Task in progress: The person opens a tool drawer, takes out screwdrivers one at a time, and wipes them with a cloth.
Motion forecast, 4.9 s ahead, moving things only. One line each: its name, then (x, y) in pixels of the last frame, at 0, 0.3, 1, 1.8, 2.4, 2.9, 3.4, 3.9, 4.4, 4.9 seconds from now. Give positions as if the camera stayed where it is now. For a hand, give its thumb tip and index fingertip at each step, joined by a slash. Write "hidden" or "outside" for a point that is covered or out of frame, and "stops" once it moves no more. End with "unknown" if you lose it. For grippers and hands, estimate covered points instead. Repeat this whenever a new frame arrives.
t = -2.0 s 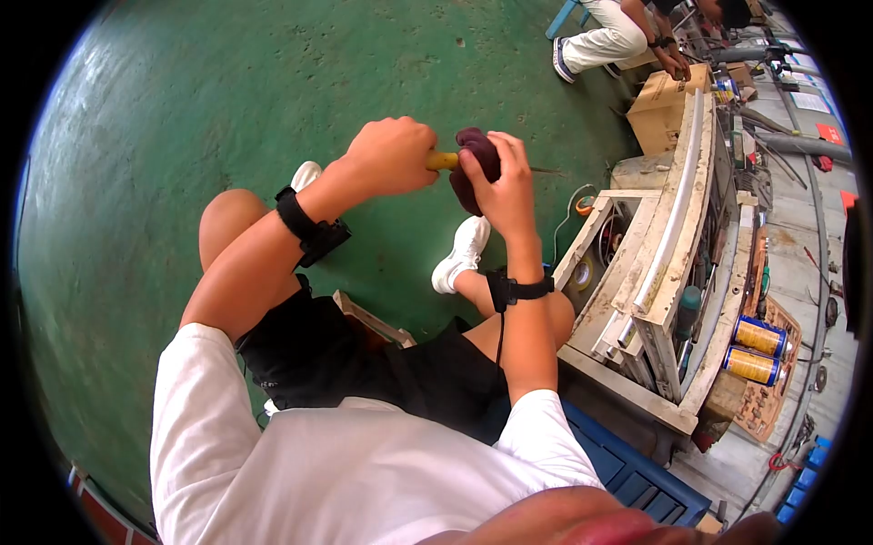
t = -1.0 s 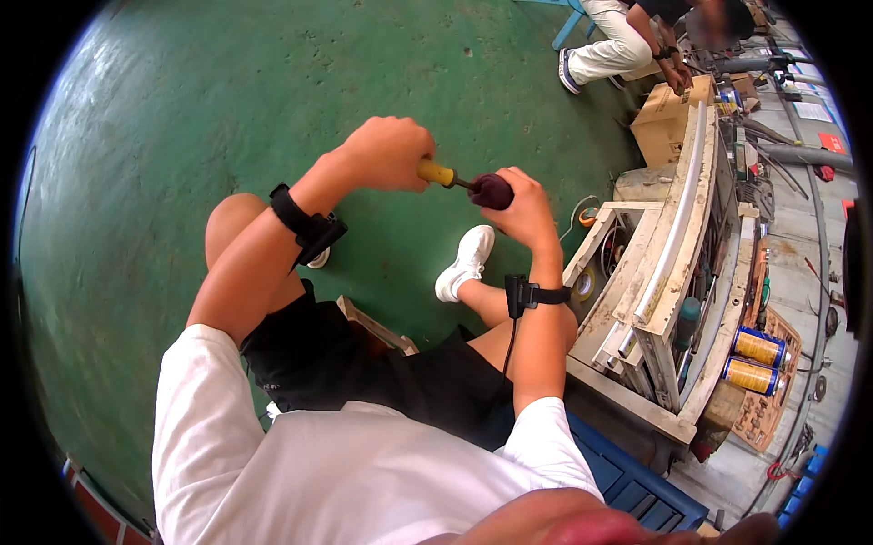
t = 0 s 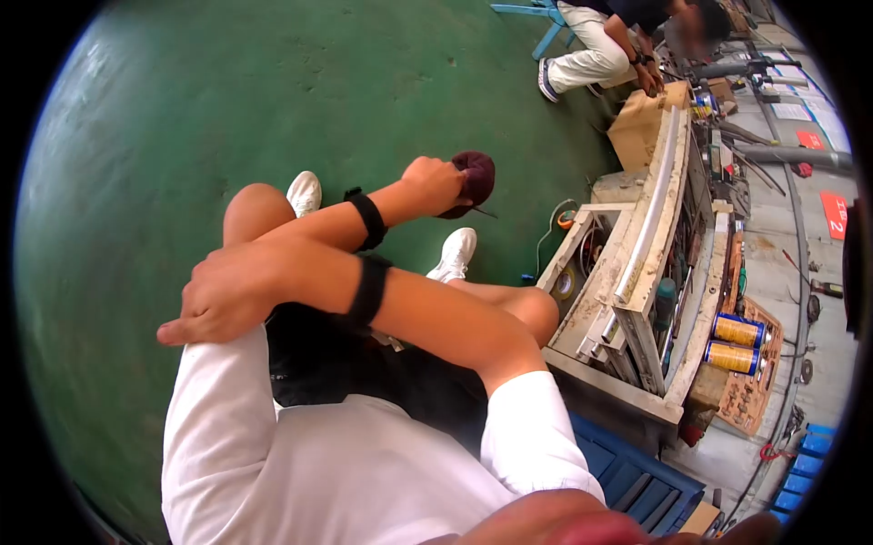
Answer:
maroon cloth: (473, 180) (477, 168) (430, 158) (424, 188) (447, 178) (485, 172) (499, 199) (546, 415) (640, 419) (645, 394)
long yellow-handled screwdriver: hidden hidden hidden hidden (431, 177) (424, 152) (390, 136) (753, 182) (715, 261) (692, 272)
left hand: (468, 205)/(442, 193) (471, 196)/(442, 182) (435, 159)/(415, 156) (428, 194)/(405, 180) (419, 194)/(408, 170) (385, 159)/(372, 140) (278, 121)/(268, 86) (663, 104)/(629, 44) (703, 232)/(706, 187) (689, 249)/(696, 218)
right hand: (168, 337)/(207, 331) (174, 299)/(230, 288) (423, 183)/(428, 123) (426, 207)/(418, 165) (433, 191)/(444, 164) (482, 177)/(488, 157) (488, 198)/(501, 189) (582, 400)/(571, 388) (652, 416)/(652, 423) (649, 393)/(674, 376)

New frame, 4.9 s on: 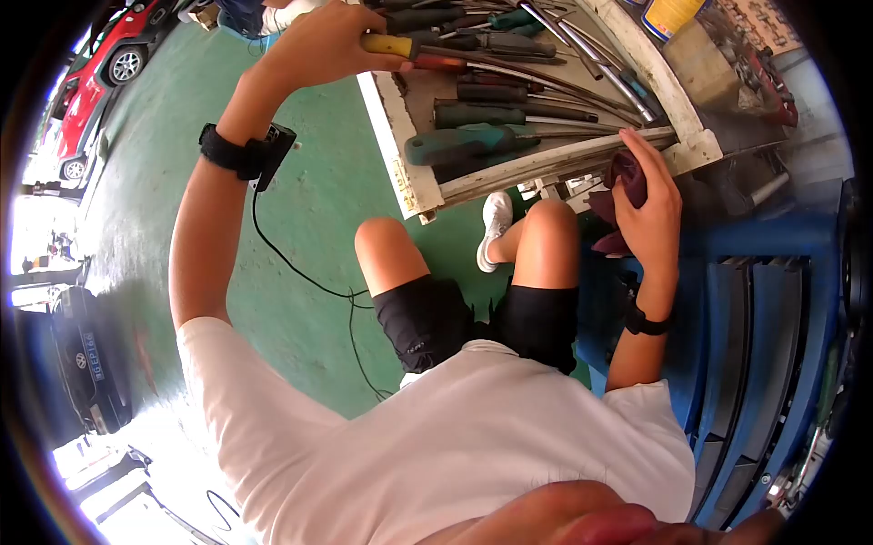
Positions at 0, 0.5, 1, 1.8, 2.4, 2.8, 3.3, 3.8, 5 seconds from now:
maroon cloth: (618, 193) (617, 191) (616, 193) (607, 198) (603, 202) (603, 200) (600, 194) (613, 183) (663, 204)
long yellow-handled screwdriver: (457, 54) (479, 46) (482, 49) (482, 71) (466, 60) (478, 62) (433, 85) stops
left hand: (405, 68)/(379, 39) (426, 57)/(412, 33) (414, 63)/(403, 39) (462, 68)/(447, 39) (405, 54)/(394, 39) (422, 37)/(418, 24) outside (454, 10)/outside (541, 81)/(544, 38)
right hand: (626, 182)/(625, 134) (627, 178)/(630, 133) (623, 179)/(631, 134) (619, 177)/(625, 133) (616, 175)/(624, 134) (613, 174)/(625, 135) (612, 177)/(629, 135) (611, 172)/(634, 132) (726, 177)/(721, 163)

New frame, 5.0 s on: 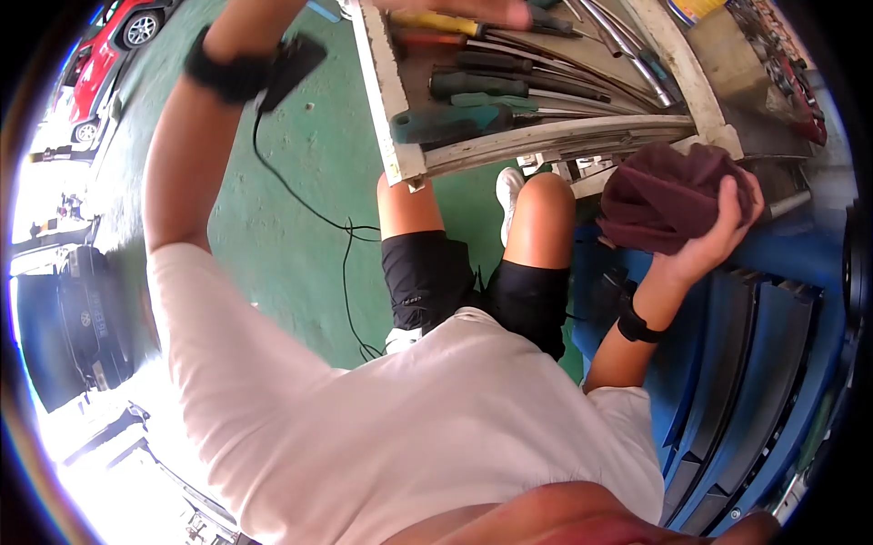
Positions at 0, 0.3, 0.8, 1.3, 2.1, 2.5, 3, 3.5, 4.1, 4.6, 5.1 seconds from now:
maroon cloth: (668, 198) (490, 166) (311, 170) (368, 164) (371, 162) (334, 177) (319, 207) (319, 253) (335, 319) (319, 343) (373, 299)
large teal-and-black-handled screwdriver: (494, 119) (475, 113) (442, 104) (453, 42) stops
green-handled screwdriver: (525, 90) (525, 90) (525, 90) (525, 90) (517, 104) (496, 99) (513, 101) (502, 87) (324, 110) (317, 308) (367, 251)
left hand: (529, 47)/(543, 4) (485, 212)/(518, 81) (312, 169)/(292, 120) (375, 181)/(364, 120) (369, 172)/(362, 119) (320, 173)/(313, 131) (309, 203)/(310, 156) (298, 252)/(305, 200) (296, 312)/(334, 270) (288, 335)/(310, 315) (347, 289)/(349, 239)
right hand: (742, 180)/(739, 164) (599, 176)/(553, 99) (458, 114)/(430, 81) (472, 49)/(440, 25) (510, 102)/(505, 79) (480, 112)/(447, 89) (495, 115)/(469, 88) (496, 106)/(478, 75) (292, 181)/(260, 136) (327, 397)/(302, 406) (412, 338)/(404, 302)

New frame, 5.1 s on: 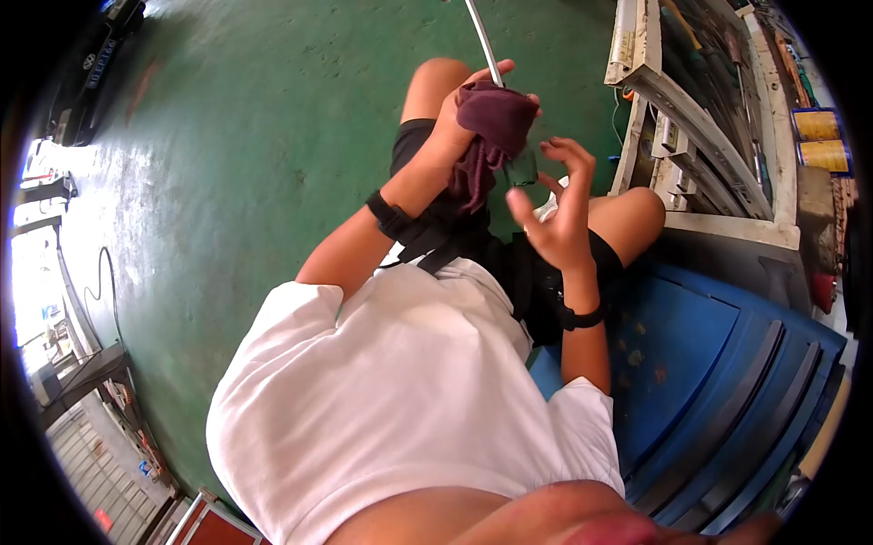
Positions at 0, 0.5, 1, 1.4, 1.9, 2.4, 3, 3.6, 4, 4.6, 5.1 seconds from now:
maroon cloth: (491, 134) (460, 86) (497, 104) (471, 44) (439, 61) (515, 72) (492, 77) (461, 61) (520, 101) (462, 59) (485, 68)
green-handled screwdriver: (501, 98) (514, 125) (519, 108) (509, 74) (495, 103) (522, 92) (503, 92) (509, 111) (528, 120) (531, 99) (516, 86)
left hand: (496, 96)/(509, 70) (444, 58)/(460, 51) (495, 85)/(508, 93) (453, 20)/(469, 22) (412, 43)/(426, 35) (504, 51)/(511, 52) (481, 48)/(496, 55) (444, 36)/(466, 44) (526, 88)/(528, 86) (455, 38)/(461, 40) (484, 53)/(489, 54)
right hand: (512, 194)/(544, 150) (510, 166)/(518, 151) (521, 141)/(532, 127) (503, 129)/(526, 123) (498, 154)/(514, 138) (504, 114)/(527, 94) (487, 128)/(521, 93) (510, 152)/(512, 147) (514, 148)/(523, 141) (540, 138)/(545, 109) (517, 127)/(543, 90)

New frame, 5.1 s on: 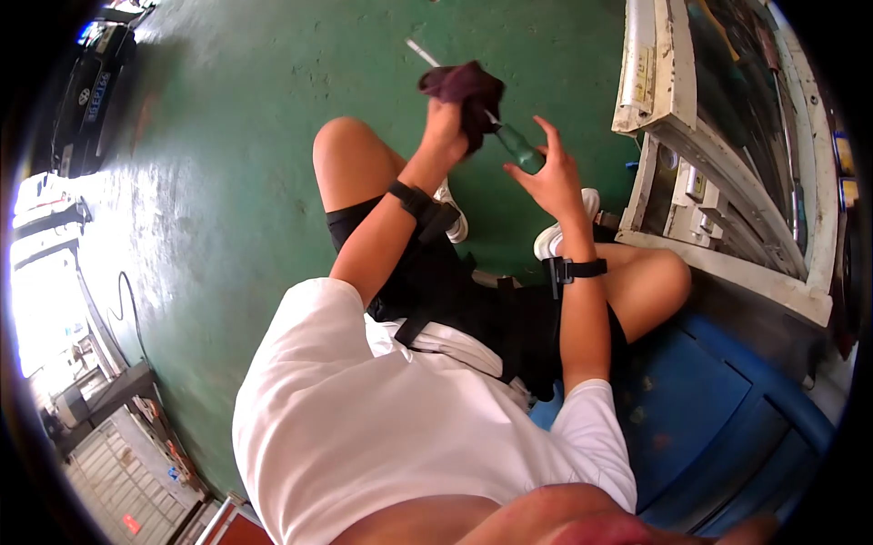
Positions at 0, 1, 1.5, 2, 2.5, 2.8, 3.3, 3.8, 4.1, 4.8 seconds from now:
maroon cloth: (467, 95) (516, 143) (527, 149) (491, 107) (512, 133) (478, 99) (460, 106) (469, 108) (460, 105) (467, 112)
green-handled screwdriver: (499, 127) (493, 105) (538, 111) (510, 76) (544, 142) (540, 141) (535, 130) (538, 126) (535, 132) (490, 131)
left hand: (462, 78)/(471, 76) (529, 146)/(536, 135) (531, 171)/(528, 140) (487, 125)/(479, 100) (492, 139)/(513, 107) (483, 105)/(490, 90) (441, 83)/(485, 78) (465, 95)/(483, 89) (460, 91)/(482, 77) (463, 99)/(477, 84)
right hand: (510, 167)/(539, 117) (522, 170)/(543, 115) (561, 129)/(559, 122) (535, 152)/(532, 138) (532, 144)/(548, 139) (536, 150)/(564, 166) (530, 138)/(555, 159) (536, 136)/(552, 147) (546, 130)/(548, 144) (497, 165)/(504, 149)

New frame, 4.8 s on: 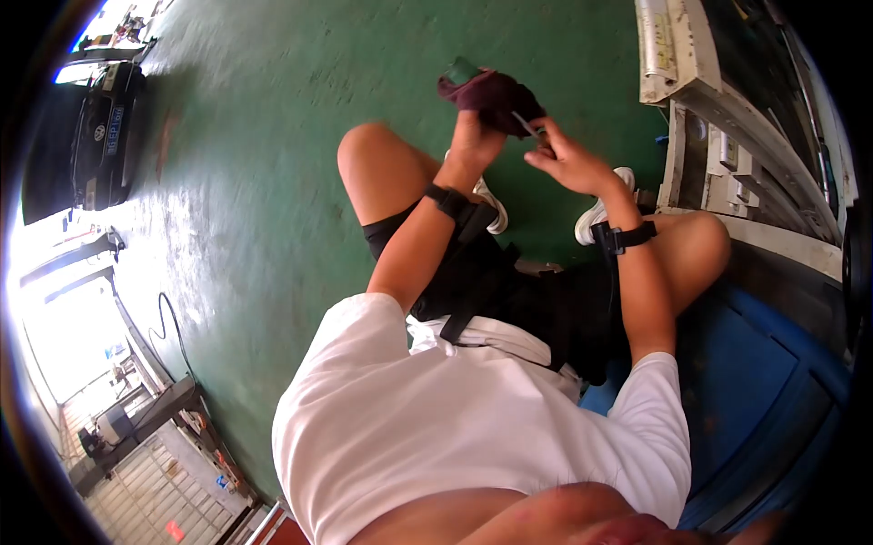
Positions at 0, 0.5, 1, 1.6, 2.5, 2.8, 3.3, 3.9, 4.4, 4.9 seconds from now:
maroon cloth: (491, 99) (483, 90) (475, 87) (496, 94) (483, 95) (491, 95) (490, 99) (480, 89) (477, 131) (479, 100)
green-handled screwdriver: (517, 117) (512, 111) (507, 114) (536, 119) (522, 122) (529, 119) (537, 115) (520, 98) (527, 131) (515, 140)
left hand: (484, 87)/(497, 71) (464, 76)/(473, 65) (466, 75)/(468, 62) (503, 82)/(495, 63) (488, 82)/(480, 65) (486, 85)/(482, 59) (478, 76)/(506, 57) (487, 77)/(489, 68) (493, 135)/(509, 75) (497, 89)/(487, 63)
right hand: (528, 150)/(533, 133) (516, 146)/(539, 143) (506, 137)/(527, 155) (539, 135)/(556, 152) (523, 130)/(550, 157) (530, 127)/(558, 155) (548, 124)/(570, 162) (529, 129)/(547, 119) (525, 147)/(550, 172) (502, 166)/(522, 167)

